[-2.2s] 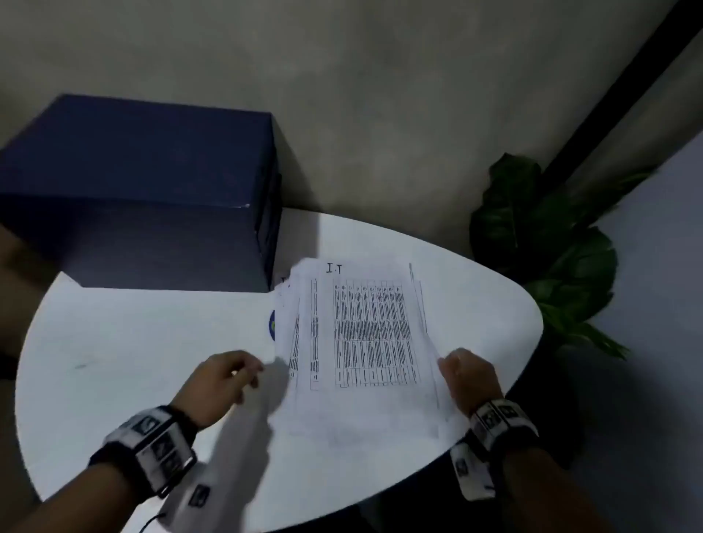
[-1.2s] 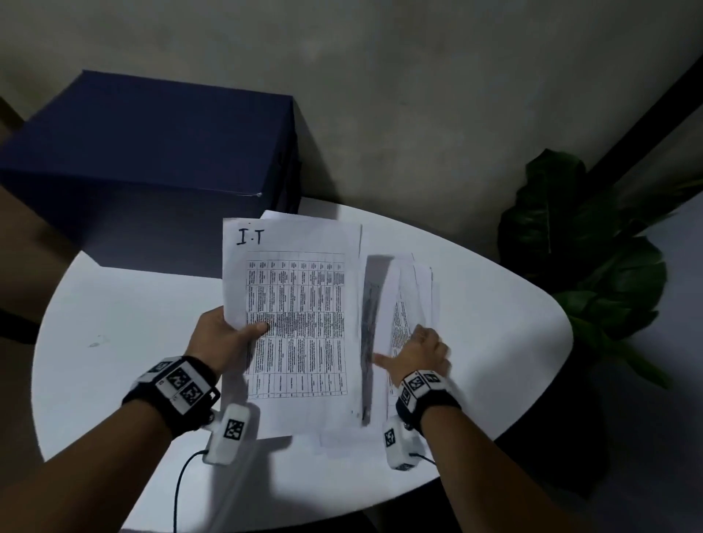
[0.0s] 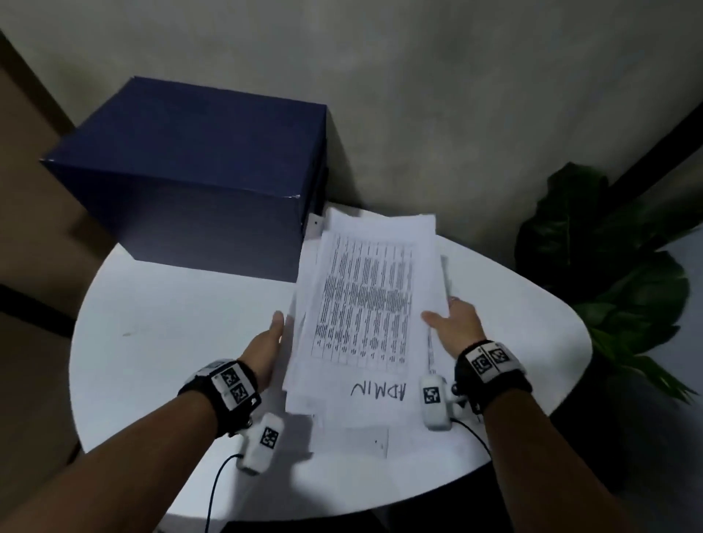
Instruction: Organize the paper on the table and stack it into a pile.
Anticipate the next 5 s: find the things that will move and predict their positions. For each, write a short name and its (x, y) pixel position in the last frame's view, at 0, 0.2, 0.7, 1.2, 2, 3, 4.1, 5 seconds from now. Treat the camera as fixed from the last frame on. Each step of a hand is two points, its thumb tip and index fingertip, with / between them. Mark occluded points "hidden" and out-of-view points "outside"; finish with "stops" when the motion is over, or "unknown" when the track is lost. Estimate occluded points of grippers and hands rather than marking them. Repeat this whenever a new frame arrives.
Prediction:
stack of printed white papers: (362, 319) (345, 339) (323, 320) (319, 328) (326, 348) (332, 361) (342, 356) (329, 359)
left hand: (287, 313)/(305, 339) (322, 336)/(307, 344) (274, 336)/(270, 328) (274, 344)/(268, 335) (286, 366)/(282, 364) (280, 356)/(274, 348) (304, 354)/(297, 352) (285, 359)/(283, 351)
right hand: (425, 313)/(431, 306) (400, 346)/(407, 324) (396, 356)/(446, 345) (408, 362)/(441, 343) (517, 267)/(552, 250) (399, 351)/(432, 345) (409, 346)/(446, 336) (519, 264)/(534, 257)

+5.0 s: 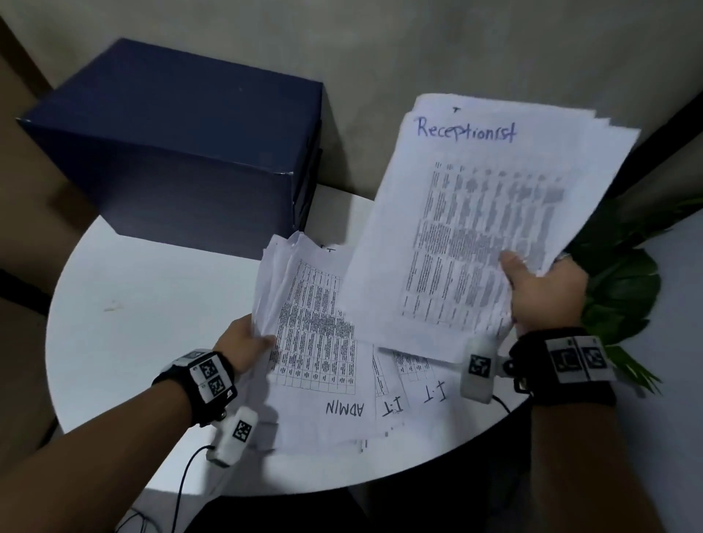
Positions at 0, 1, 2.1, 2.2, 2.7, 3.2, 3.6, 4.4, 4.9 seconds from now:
stack of printed white papers: (315, 341) (358, 226) (284, 211) (279, 210) (292, 261) (317, 338) (333, 340) (325, 337) (299, 320)
left hand: (271, 340)/(269, 332) (283, 235)/(276, 219) (251, 256)/(239, 252) (249, 254)/(236, 248) (255, 291)/(246, 292) (279, 343)/(257, 347) (252, 291)/(279, 318) (286, 325)/(269, 316) (253, 315)/(244, 302)
right hand: (505, 251)/(520, 245) (408, 261)/(421, 245) (378, 330)/(430, 313) (378, 331)/(430, 314) (401, 329)/(414, 328) (513, 249)/(526, 245) (401, 324)/(412, 309) (392, 325)/(395, 322) (381, 329)/(396, 326)

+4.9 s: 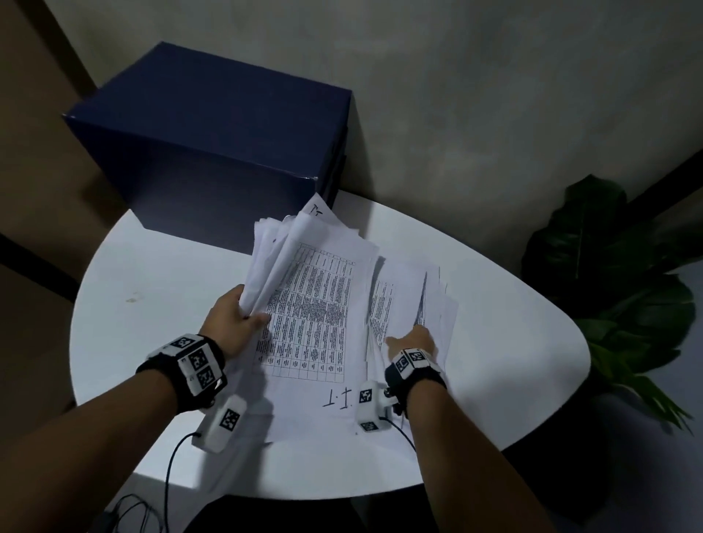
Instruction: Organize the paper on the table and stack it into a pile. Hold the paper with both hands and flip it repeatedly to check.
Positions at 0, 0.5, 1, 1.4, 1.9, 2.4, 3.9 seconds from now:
stack of printed white papers: (313, 324) (325, 350) (336, 347) (317, 338) (323, 347) (353, 349) (369, 265)
left hand: (268, 316)/(261, 302) (295, 327)/(284, 328) (293, 334)/(278, 323) (275, 332)/(260, 322) (283, 340)/(265, 330) (297, 298)/(282, 312) (337, 281)/(327, 246)
right hand: (394, 339)/(410, 337) (473, 291)/(479, 290) (423, 339)/(446, 336) (432, 327)/(445, 323) (579, 233)/(586, 229) (413, 336)/(427, 312) (402, 259)/(438, 226)

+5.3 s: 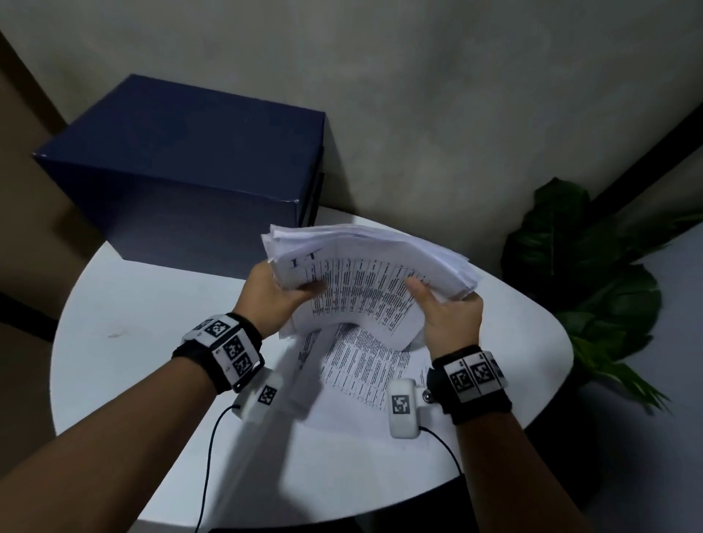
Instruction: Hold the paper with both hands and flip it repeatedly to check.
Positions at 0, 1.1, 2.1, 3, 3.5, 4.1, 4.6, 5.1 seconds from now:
stack of printed white papers: (362, 286) (278, 284) (306, 355) (300, 369) (304, 372) (326, 359) (323, 367) (319, 374)
left hand: (323, 286)/(318, 264) (229, 281)/(232, 270) (272, 332)/(256, 352) (269, 342)/(241, 356) (269, 346)/(246, 360) (285, 336)/(256, 333) (265, 364)/(249, 349) (271, 368)/(257, 348)
right hand: (408, 282)/(423, 275) (372, 364)/(403, 357) (439, 357)/(441, 355) (456, 351)/(468, 346) (519, 266)/(521, 259) (402, 332)/(416, 334) (421, 337)/(443, 327) (490, 281)/(504, 275)

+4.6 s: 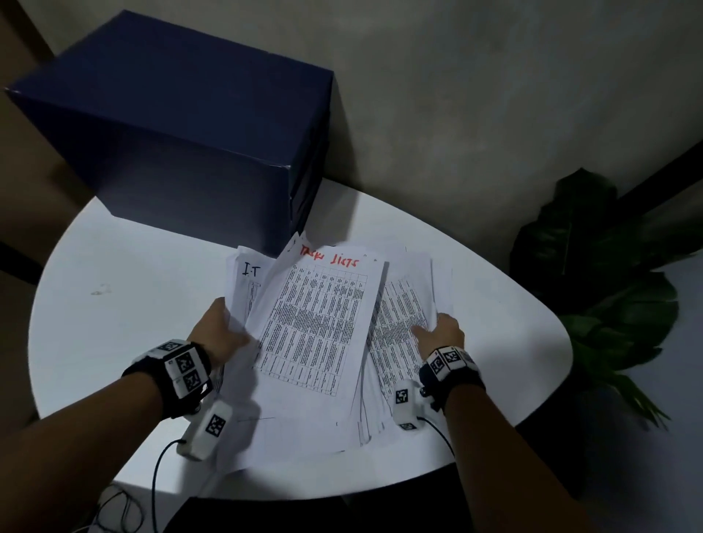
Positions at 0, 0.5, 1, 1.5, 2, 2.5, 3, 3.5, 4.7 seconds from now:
stack of printed white papers: (308, 346) (302, 353) (319, 351) (334, 358) (318, 368) (309, 367) (302, 368) (302, 368) (310, 356)
left hand: (248, 338)/(232, 320) (254, 342)/(241, 320) (263, 301)/(257, 316) (285, 313)/(263, 313) (273, 338)/(253, 313) (262, 335)/(246, 310) (257, 336)/(242, 315) (257, 334)/(241, 311) (260, 326)/(241, 313)
right hand: (414, 326)/(439, 318) (491, 276)/(508, 270) (376, 308)/(388, 293) (382, 316)/(384, 308) (430, 322)/(464, 314) (444, 310)/(465, 304) (468, 315)/(470, 317) (548, 271)/(554, 273) (396, 324)/(432, 311)

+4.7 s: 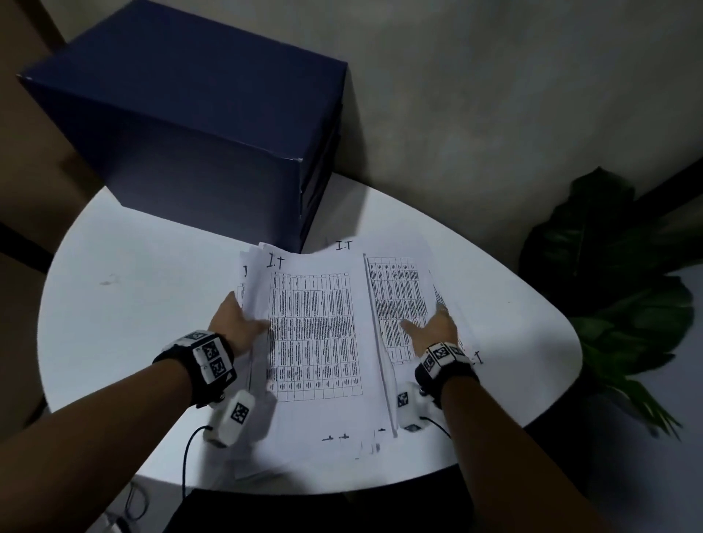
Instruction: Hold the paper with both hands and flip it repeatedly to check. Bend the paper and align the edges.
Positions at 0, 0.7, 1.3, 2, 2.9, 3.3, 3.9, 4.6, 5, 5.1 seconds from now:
stack of printed white papers: (315, 352) (309, 354) (327, 346) (323, 354) (352, 347) (363, 321) (367, 269) (356, 278) stops
left hand: (266, 320)/(248, 306) (264, 321)/(241, 309) (264, 325)/(237, 311) (269, 333)/(248, 318) (326, 291)/(293, 299) (328, 304)/(322, 275) (317, 269)/(290, 215) (316, 209)/(280, 162) (293, 181)/(304, 164) (288, 178)/(306, 168)
right hand: (403, 321)/(440, 310) (476, 291)/(482, 284) (429, 315)/(470, 297) (481, 279)/(499, 267) (394, 324)/(419, 297) (390, 322)/(440, 301) (410, 280)/(437, 260) (446, 245)/(450, 237) (466, 241)/(505, 238) (475, 247)/(507, 238)

